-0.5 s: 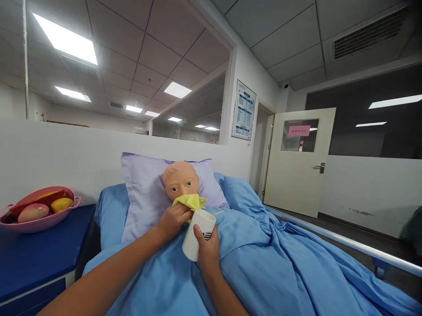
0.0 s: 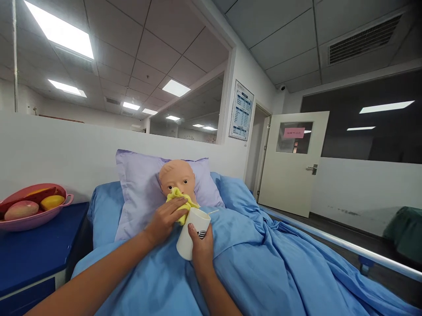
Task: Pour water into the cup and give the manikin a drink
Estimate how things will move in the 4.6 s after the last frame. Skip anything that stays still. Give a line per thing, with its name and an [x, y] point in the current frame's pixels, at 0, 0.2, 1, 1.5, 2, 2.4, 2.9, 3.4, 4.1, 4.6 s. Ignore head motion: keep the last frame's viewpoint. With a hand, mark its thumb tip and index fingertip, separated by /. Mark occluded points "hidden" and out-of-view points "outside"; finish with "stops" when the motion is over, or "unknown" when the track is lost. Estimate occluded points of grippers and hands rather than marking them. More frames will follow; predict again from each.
yellow cloth: [183, 201] [185, 200] [182, 206] [186, 193] [181, 197] [181, 207] [139, 215] [1, 258] outside [2, 258]
white cup: [193, 233] [194, 233] [194, 233] [194, 232] [194, 233] [195, 233] [172, 232] [148, 232] [37, 234] [40, 231]
left hand: [179, 214]/[189, 212] [188, 217]/[195, 210] [187, 221]/[192, 215] [189, 211]/[195, 207] [185, 218]/[192, 214] [183, 220]/[187, 215] [128, 216]/[139, 209] outside/[1, 245] outside outside

